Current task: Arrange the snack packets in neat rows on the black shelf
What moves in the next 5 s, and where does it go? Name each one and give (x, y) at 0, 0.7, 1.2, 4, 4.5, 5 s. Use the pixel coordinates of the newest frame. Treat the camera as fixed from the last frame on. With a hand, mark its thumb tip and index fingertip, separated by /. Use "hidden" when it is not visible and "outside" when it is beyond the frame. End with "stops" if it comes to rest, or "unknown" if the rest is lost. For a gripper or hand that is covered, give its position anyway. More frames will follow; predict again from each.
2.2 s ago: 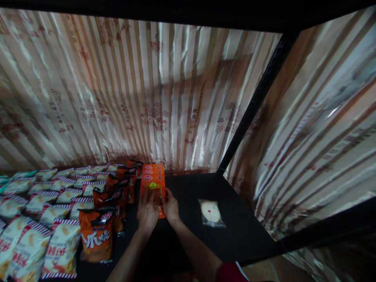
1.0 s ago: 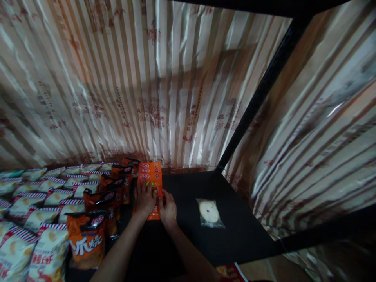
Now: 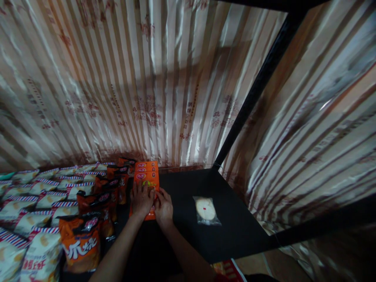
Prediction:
left hand: (151, 190)/(146, 182) (154, 185)/(152, 176) (154, 185)/(153, 176) unknown

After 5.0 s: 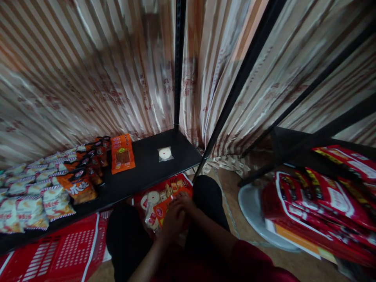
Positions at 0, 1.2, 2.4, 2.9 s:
orange snack stick packet: (170, 209) (176, 212) (164, 208) (160, 203)
left hand: (180, 212)/(184, 206) (162, 213)/(164, 208) (150, 189)/(148, 192) (151, 193)/(150, 191)
right hand: (176, 204)/(176, 201) (174, 210)/(172, 201) (168, 201)/(167, 199) (165, 192)/(165, 189)

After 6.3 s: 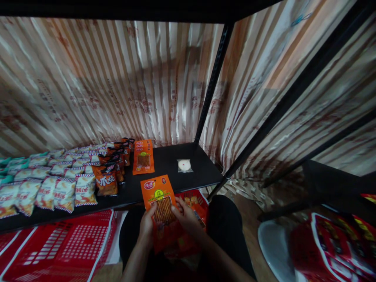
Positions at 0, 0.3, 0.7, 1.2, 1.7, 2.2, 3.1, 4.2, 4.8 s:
orange snack stick packet: (163, 211) (162, 213) (159, 201) (150, 187) (147, 178) (145, 171) (144, 164) (144, 164) (144, 167)
left hand: (157, 203)/(159, 200) (158, 203)/(160, 202) (155, 198)/(154, 196) (145, 188)/(144, 183) (141, 179)/(138, 174) (138, 173)/(135, 169) (137, 166)/(136, 164) (141, 166)/(139, 162) (151, 157)/(149, 152)
right hand: (172, 207)/(170, 198) (172, 208)/(168, 204) (168, 197)/(165, 194) (159, 184)/(157, 182) (156, 177)/(155, 169) (153, 171)/(152, 166) (152, 163)/(151, 158) stops

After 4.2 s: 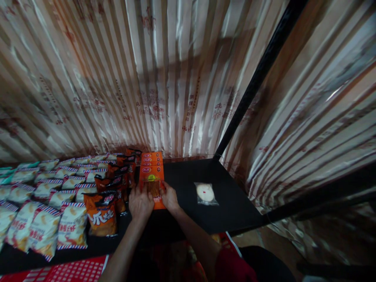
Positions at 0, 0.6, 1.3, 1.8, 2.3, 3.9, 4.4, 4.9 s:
left hand: (147, 193)/(145, 185) (160, 178)/(158, 170) unknown
right hand: (161, 189)/(160, 181) (162, 189)/(159, 180) (163, 191)/(159, 184) (163, 192)/(158, 185) (162, 192)/(159, 185) (209, 264)/(199, 260) outside/(209, 269) outside/(210, 273)

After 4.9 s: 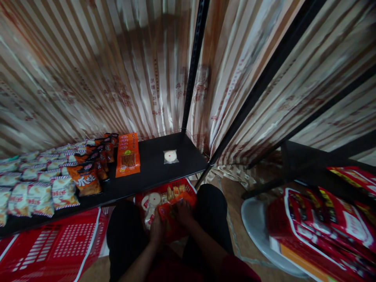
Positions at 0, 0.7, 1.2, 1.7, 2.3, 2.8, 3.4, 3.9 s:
orange snack stick packet: (174, 215) (175, 213) (175, 214) (174, 213) (169, 208) (166, 202) (162, 200) (163, 199)
right hand: (173, 208)/(177, 205) (175, 209)/(175, 206) (176, 214)/(176, 201) (176, 207)/(177, 194) (173, 197)/(172, 203) (172, 192)/(169, 196) (169, 193)/(166, 197) (168, 194)/(164, 192)

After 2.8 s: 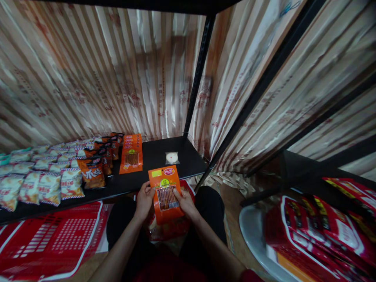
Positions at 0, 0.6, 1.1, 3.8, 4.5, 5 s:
orange snack stick packet: (167, 197) (163, 195) (164, 194) (137, 173) (132, 163) (132, 161)
left hand: (156, 188)/(153, 183) (154, 186)/(153, 192) (155, 184)/(153, 185) (133, 176)/(133, 170) (126, 165)/(123, 162) (126, 163)/(124, 161)
right hand: (173, 189)/(170, 193) (170, 188)/(167, 193) (170, 189)/(166, 188) (147, 172)/(146, 172) (141, 162)/(140, 160) (141, 161)/(141, 158)

